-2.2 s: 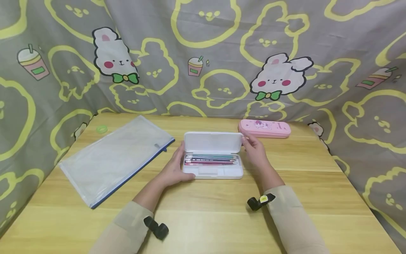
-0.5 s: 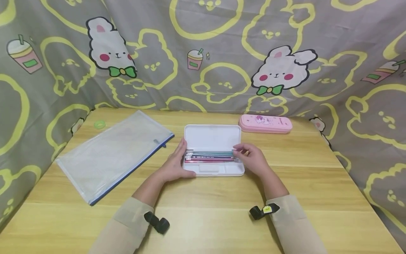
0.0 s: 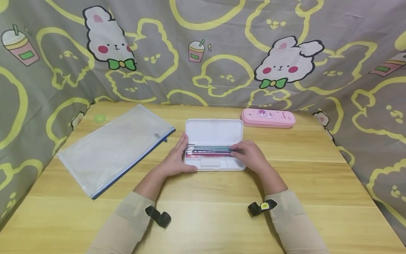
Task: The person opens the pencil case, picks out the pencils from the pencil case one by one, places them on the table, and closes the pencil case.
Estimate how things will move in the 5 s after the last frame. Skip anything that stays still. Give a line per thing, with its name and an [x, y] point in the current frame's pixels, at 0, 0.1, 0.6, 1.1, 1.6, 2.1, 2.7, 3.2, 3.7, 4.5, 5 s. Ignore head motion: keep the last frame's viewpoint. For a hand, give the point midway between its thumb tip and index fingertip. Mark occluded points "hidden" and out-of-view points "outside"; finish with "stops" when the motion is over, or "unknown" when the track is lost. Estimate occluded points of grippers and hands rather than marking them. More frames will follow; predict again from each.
black patterned pencil: [212, 151] [212, 151] [212, 151] [220, 147] [277, 145] [294, 146] stops
right hand: [231, 152] [231, 152] [230, 153] [242, 149] [297, 150] [313, 151] [313, 151] [284, 144] [244, 152] [234, 159] [235, 158]

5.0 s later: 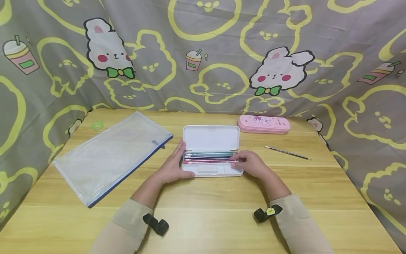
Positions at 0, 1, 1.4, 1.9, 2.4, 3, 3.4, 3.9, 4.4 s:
red pencil: [211, 161] [279, 155] [285, 158] stops
right hand: [232, 163] [299, 161] [306, 162] [306, 162] [301, 160] [252, 155] [231, 158] [228, 158] [232, 156]

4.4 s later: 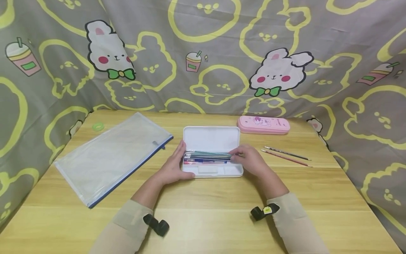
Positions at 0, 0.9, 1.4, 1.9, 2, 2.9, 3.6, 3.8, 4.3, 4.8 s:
green pencil: [214, 155] [277, 157] [286, 161] stops
dark blue pencil: hidden hidden hidden hidden hidden hidden [210, 158] [210, 158] [211, 157] [221, 154]
right hand: [232, 157] [293, 162] [301, 166] [301, 166] [300, 166] [238, 158] [226, 160] [226, 160] [227, 159] [238, 156]

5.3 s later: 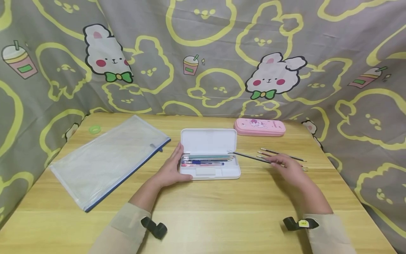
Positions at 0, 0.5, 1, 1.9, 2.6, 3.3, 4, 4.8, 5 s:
dark blue pencil: [253, 157] [279, 164] [281, 165] hidden [282, 166] stops
right hand: [271, 162] [297, 171] [299, 173] [277, 159] [231, 159] [226, 160] [226, 161] [227, 160] [232, 160]

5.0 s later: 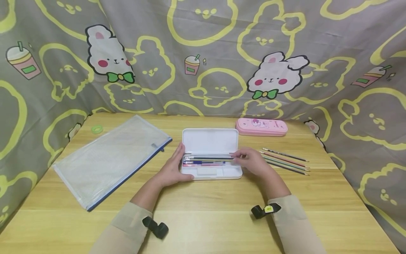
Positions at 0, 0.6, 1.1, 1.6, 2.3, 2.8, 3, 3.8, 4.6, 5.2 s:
dark striped pencil: [214, 157] [258, 159] [284, 169] stops
right hand: [233, 160] [278, 165] [305, 178] [304, 179] [304, 176] [269, 163] [250, 161] [229, 161] [227, 161] [237, 159]

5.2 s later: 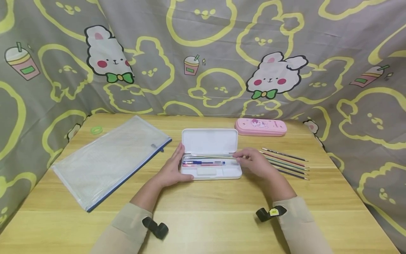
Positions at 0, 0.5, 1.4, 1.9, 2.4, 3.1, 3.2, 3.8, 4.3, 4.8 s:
yellow pencil: [215, 156] [249, 157] [282, 174] stops
right hand: [236, 158] [268, 161] [303, 181] [303, 183] [298, 177] [244, 161] [238, 160] [228, 160] stops

